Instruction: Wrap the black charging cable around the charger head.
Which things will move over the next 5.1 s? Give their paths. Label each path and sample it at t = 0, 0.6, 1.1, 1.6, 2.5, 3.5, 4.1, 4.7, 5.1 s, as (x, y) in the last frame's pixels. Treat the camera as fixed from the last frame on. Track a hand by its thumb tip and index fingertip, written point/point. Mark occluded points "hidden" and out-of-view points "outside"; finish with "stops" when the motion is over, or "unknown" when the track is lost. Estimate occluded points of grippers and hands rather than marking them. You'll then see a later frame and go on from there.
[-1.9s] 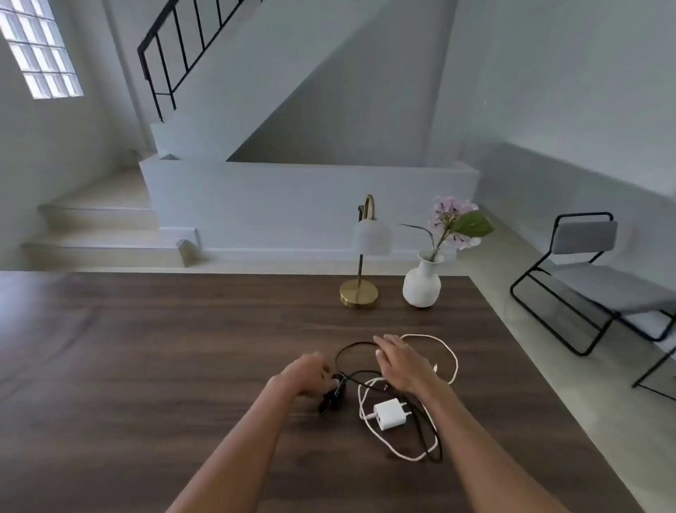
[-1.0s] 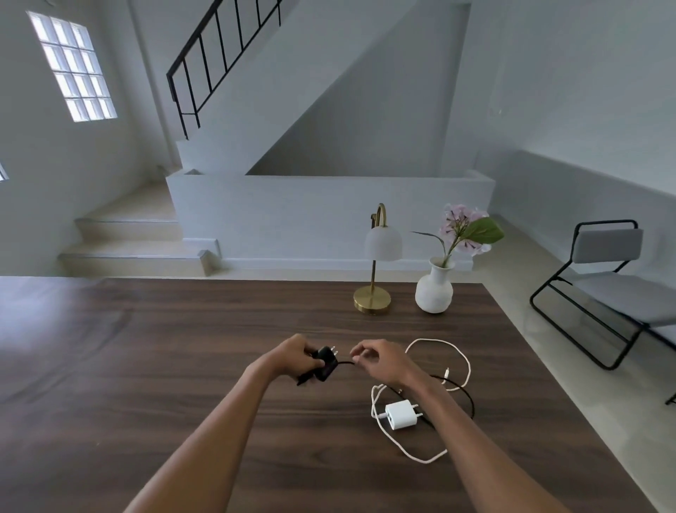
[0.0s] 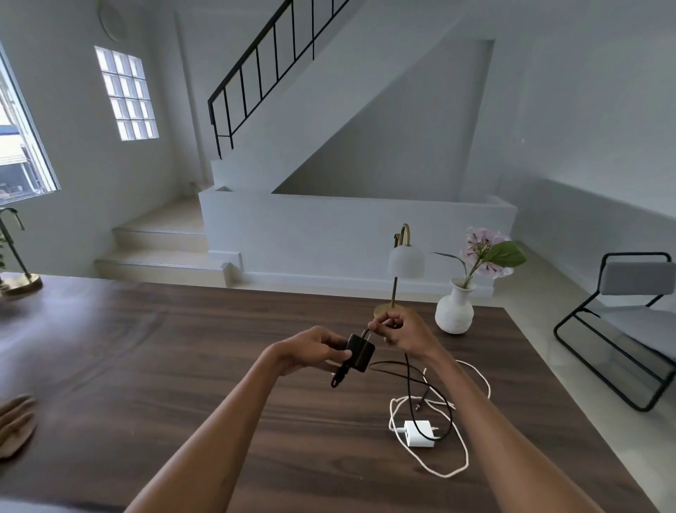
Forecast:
black charger with cable: (358, 353) (370, 332) (376, 331) (364, 322) (381, 313) (353, 316) (376, 330) (377, 317) (359, 310)
left hand: (347, 356)/(358, 353) (360, 331)/(366, 326) (371, 332)/(372, 328) (360, 326)/(359, 318) (378, 317)/(381, 304) (348, 326)/(351, 315) (365, 335)/(372, 317) (371, 328)/(371, 310) (351, 321)/(351, 304)
right hand: (367, 327)/(373, 330) (380, 341)/(379, 347) (379, 342)/(375, 349) (371, 339)/(373, 346) (387, 297)/(386, 300) (366, 334)/(370, 339) (368, 298)/(382, 299) (384, 314)/(381, 325) (374, 331)/(374, 343)

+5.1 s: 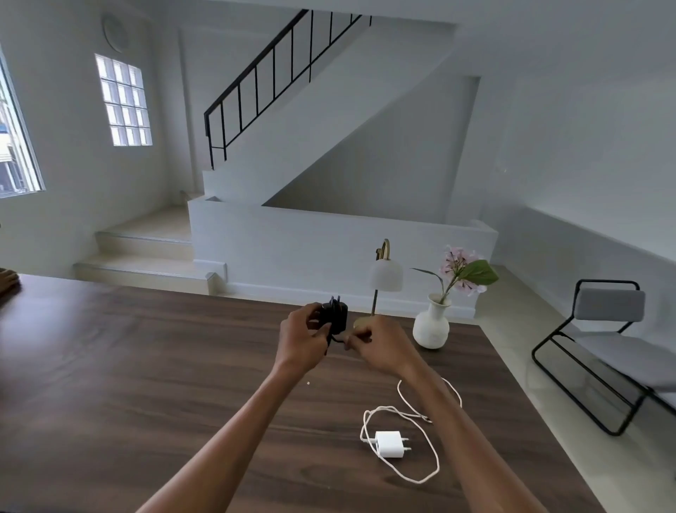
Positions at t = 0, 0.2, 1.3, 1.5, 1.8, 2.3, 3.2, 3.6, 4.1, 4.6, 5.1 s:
black charger with cable: (334, 316) (335, 323) (345, 314) (333, 296) (332, 308) (351, 326) (312, 310) (321, 331) (311, 386) (303, 387) (295, 398)
left hand: (325, 327)/(327, 310) (326, 328)/(332, 314) (340, 318)/(343, 304) (328, 305)/(327, 293) (326, 315)/(327, 303) (339, 332)/(352, 312) (310, 316)/(306, 306) (313, 337)/(319, 320) (304, 395)/(309, 380) (294, 402)/(300, 377) (282, 411)/(294, 391)
right hand: (347, 336)/(346, 349) (345, 316)/(358, 323) (352, 302)/(351, 320) (345, 331)/(339, 340) (342, 331)/(345, 344) (346, 292)/(359, 296) (342, 341)/(327, 344) (333, 325)/(327, 323) (331, 372)/(323, 371) (318, 382)/(316, 374) (309, 401)/(305, 391)

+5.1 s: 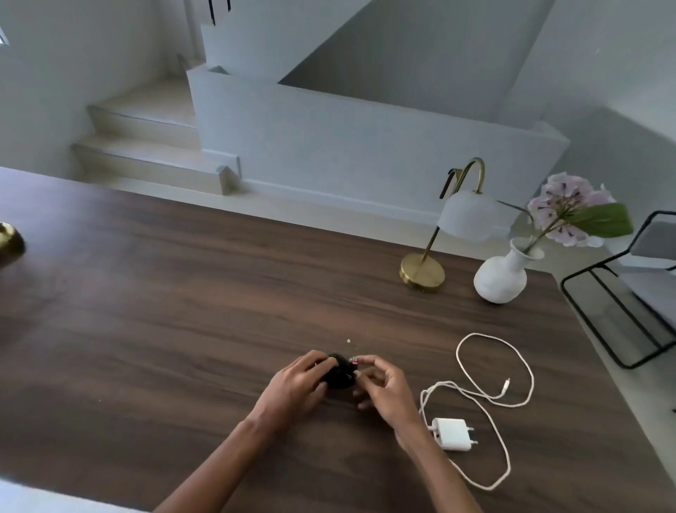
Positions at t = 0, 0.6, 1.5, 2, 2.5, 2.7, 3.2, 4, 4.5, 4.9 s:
black charger with cable: (338, 371) (337, 345) (339, 327) stops
left hand: (322, 386)/(337, 363) (331, 348)/(331, 339) (339, 329)/(335, 321) (340, 328)/(337, 318) (338, 329)/(336, 318) (339, 327)/(334, 319) (340, 325)/(336, 319) (339, 325)/(334, 316) (342, 327)/(335, 314) (345, 330)/(341, 313)
right hand: (355, 375)/(350, 364) (355, 338)/(352, 326) (353, 329)/(350, 328) (348, 325)/(345, 324) (348, 326)/(345, 321) (349, 329)/(349, 324) (350, 325)/(347, 320) (353, 323)/(352, 322) (354, 324)/(351, 318) (343, 318)/(343, 307)

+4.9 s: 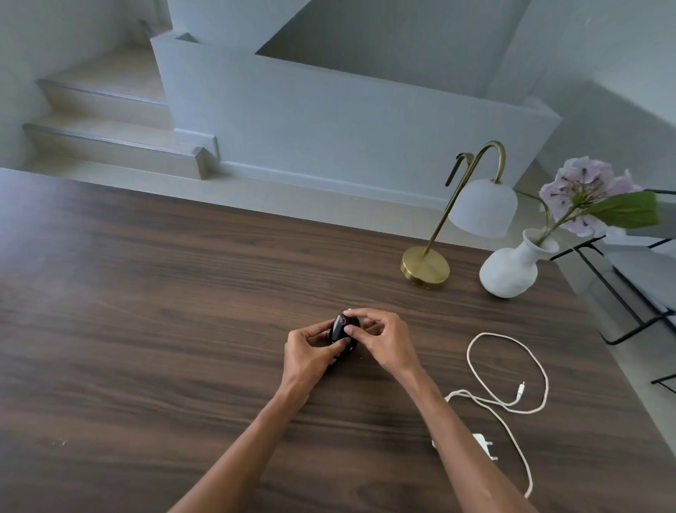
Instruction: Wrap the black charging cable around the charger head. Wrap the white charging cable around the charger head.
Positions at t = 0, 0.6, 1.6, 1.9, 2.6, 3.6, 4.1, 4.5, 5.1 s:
black charger with cable: (344, 333) (345, 333) (377, 351) (391, 356) stops
white charger with cable: (480, 446) (480, 446) (478, 458) (488, 452) (521, 466) (474, 405) (483, 388) (442, 331) (455, 329)
left hand: (349, 340)/(343, 321) (348, 346)/(340, 324) (380, 360)/(377, 333) (412, 386)/(415, 384) (430, 418)/(430, 421) (442, 403)/(431, 379) (443, 379)/(445, 377) (417, 331)/(420, 327) (427, 335)/(416, 316)
right hand: (346, 328)/(345, 314) (352, 308)/(352, 309) (467, 468)/(461, 432) (453, 456)/(454, 425) (470, 462)/(465, 435) (450, 377)/(439, 374) (437, 344)/(424, 342) (435, 350)/(426, 360) (442, 355)/(443, 364)

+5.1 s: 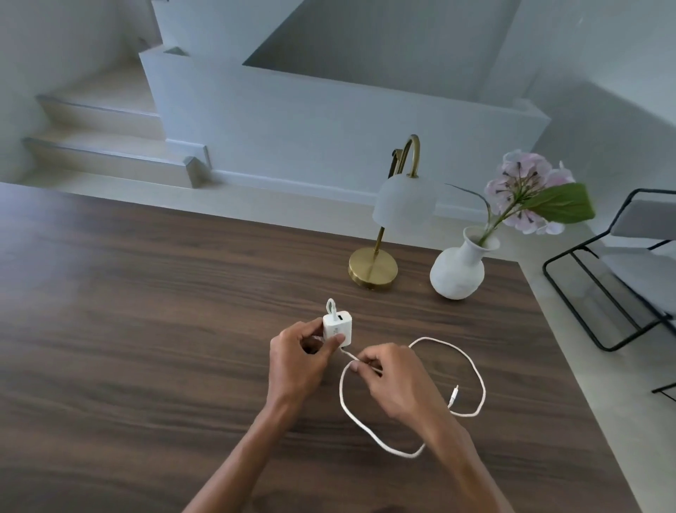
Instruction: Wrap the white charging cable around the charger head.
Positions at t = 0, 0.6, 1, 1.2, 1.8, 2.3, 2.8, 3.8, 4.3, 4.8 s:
white charger with cable: (337, 328) (345, 308) (411, 350) (418, 355) (354, 278) (327, 257) (352, 265) (337, 217) (350, 199) (367, 200)
left hand: (342, 337)/(334, 317) (346, 311)/(341, 304) (409, 357)/(418, 334) (411, 362)/(421, 337) (352, 287)/(353, 269) (333, 275)/(319, 234) (360, 273)/(353, 235) (338, 223)/(343, 210) (354, 207)/(349, 179) (364, 206)/(365, 197)
right hand: (351, 358)/(356, 368) (390, 323)/(387, 322) (423, 261)/(426, 254) (432, 257)/(428, 252) (365, 328)/(358, 337) (364, 352)/(365, 368) (411, 216)/(418, 229) (359, 283)/(351, 314) (381, 268)/(357, 272) (382, 289)/(373, 299)

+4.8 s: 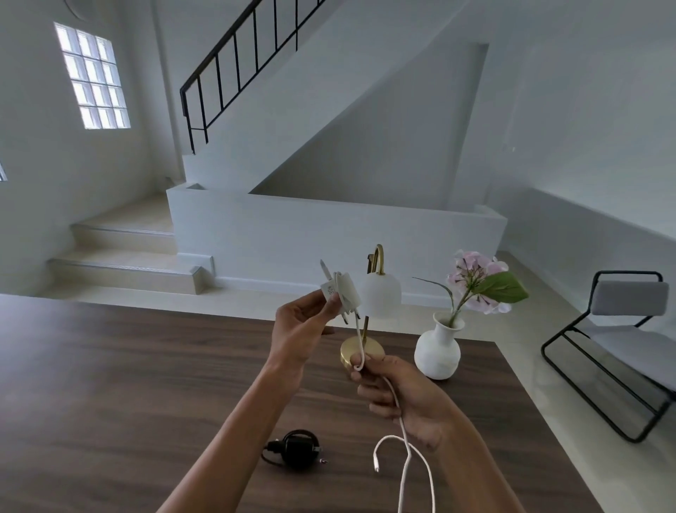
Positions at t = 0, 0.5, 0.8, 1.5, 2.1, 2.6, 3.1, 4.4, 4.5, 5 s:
white charger with cable: (341, 292) (357, 296) (352, 292) (313, 282) (358, 343) (360, 330) (351, 319) (333, 302) (332, 302) (335, 319)
left hand: (339, 296)/(341, 290) (356, 299)/(363, 293) (351, 294)/(355, 285) (315, 290)/(311, 277) (361, 351)/(364, 328) (356, 337)/(362, 321) (349, 321)/(355, 314) (337, 309)/(335, 288) (336, 310)/(334, 288) (339, 325)/(333, 328)
right hand: (357, 357)/(350, 364) (368, 354)/(354, 365) (376, 368)/(363, 365) (393, 358)/(382, 369) (387, 301)/(387, 303) (367, 324)/(357, 335) (348, 370)/(347, 370) (373, 345)/(361, 342) (371, 349)/(358, 349) (353, 335)/(361, 334)

